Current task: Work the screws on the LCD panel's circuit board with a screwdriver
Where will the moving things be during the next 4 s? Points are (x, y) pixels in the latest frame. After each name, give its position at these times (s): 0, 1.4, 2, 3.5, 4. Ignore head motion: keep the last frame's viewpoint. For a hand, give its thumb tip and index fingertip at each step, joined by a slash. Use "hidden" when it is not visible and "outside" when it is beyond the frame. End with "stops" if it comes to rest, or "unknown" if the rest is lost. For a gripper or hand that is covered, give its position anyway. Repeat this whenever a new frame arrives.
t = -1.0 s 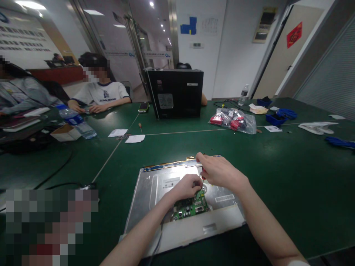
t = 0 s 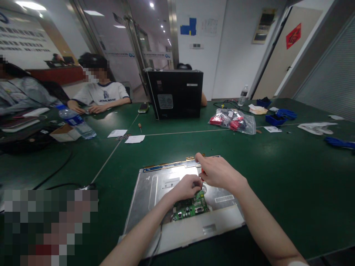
right hand: (204, 173)/(198, 164) (203, 177)/(197, 168) (205, 177)/(197, 168) (204, 174)/(200, 168) (196, 171)/(205, 170)

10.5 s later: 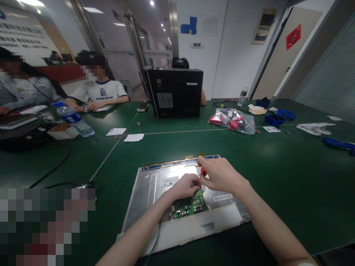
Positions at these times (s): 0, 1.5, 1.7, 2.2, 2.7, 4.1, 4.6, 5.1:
left hand: (196, 188)/(199, 189) (196, 188)/(200, 188) (196, 188)/(202, 189) (196, 187)/(201, 189) (197, 187)/(201, 189) (238, 204)/(236, 190) (241, 207)/(237, 201) (196, 186)/(193, 189)

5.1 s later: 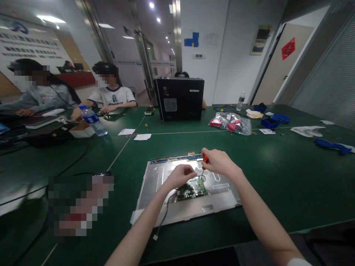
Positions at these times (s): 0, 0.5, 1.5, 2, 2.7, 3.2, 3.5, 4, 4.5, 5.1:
left hand: (198, 175)/(195, 178) (198, 180)/(201, 179) stops

